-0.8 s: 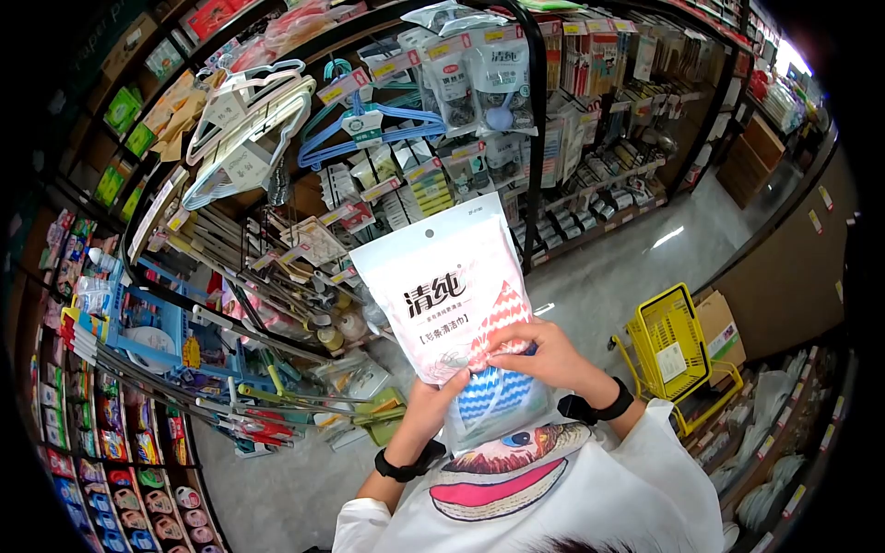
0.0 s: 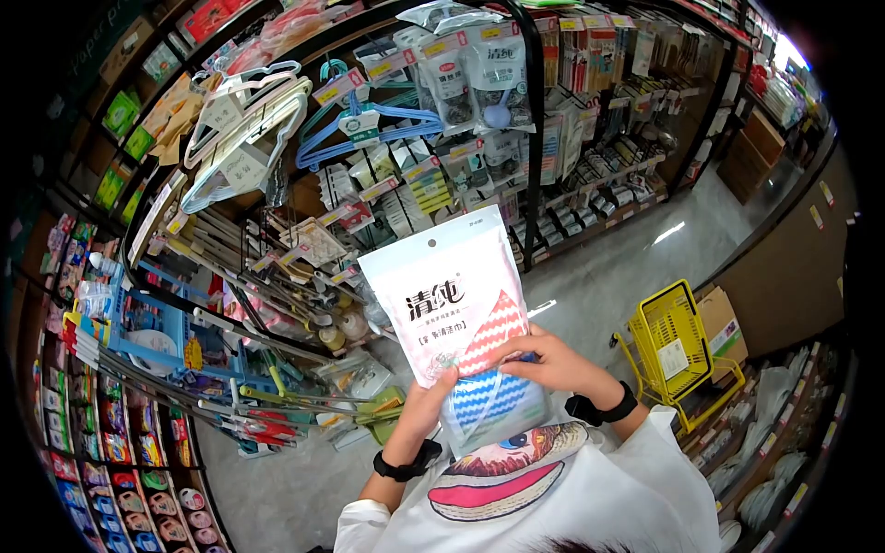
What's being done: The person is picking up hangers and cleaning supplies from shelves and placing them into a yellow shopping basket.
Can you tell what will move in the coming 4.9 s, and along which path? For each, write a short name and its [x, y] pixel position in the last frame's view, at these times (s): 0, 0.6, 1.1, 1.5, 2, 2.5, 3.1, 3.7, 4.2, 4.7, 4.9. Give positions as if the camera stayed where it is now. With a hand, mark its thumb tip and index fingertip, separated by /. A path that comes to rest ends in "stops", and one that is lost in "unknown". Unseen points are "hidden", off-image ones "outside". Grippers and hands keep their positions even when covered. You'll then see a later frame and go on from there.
pack of striped cleaning cloths: [460, 332] [476, 324] [573, 300] [639, 277] [672, 271] [638, 198] [594, 154] [575, 139] hidden hidden hidden
left hand: [452, 367]/[456, 347] [465, 362]/[463, 331] [556, 308]/[547, 287] [625, 288]/[617, 266] [671, 270]/[663, 260] [620, 183]/[614, 185] [575, 154]/[568, 159] [552, 162]/[551, 167] [553, 165]/[538, 164] [552, 161]/[549, 163] [551, 161]/[549, 162]
right hand: [507, 368]/[495, 353] [539, 325]/[535, 308] [617, 303]/[605, 283] [667, 284]/[656, 269] [691, 281]/[682, 269] [664, 194]/[656, 192] [616, 142]/[615, 142] [588, 138]/[582, 134] [569, 134]/[560, 133] [559, 145]/[550, 143] [557, 145]/[548, 142]

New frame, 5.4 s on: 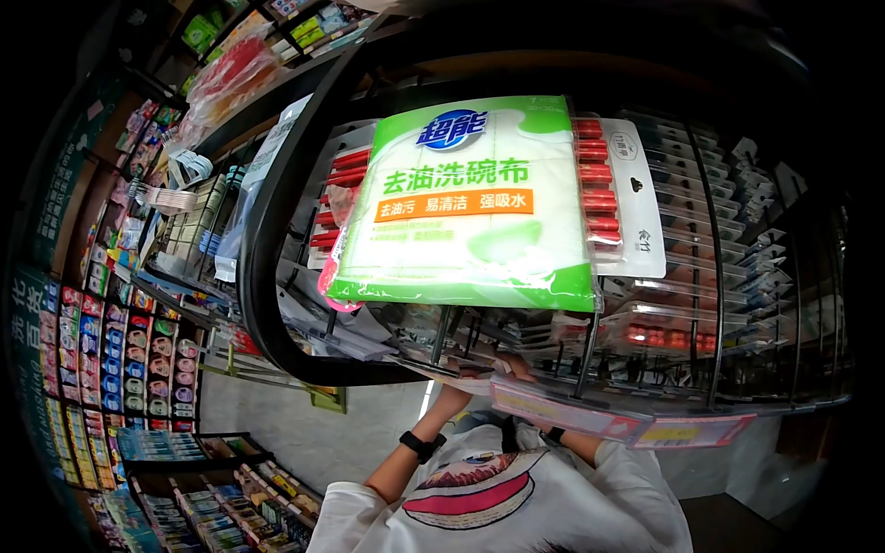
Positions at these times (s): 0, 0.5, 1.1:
left hand: [477, 378]/[476, 373] [487, 377]/[481, 362] [494, 361]/[497, 355]

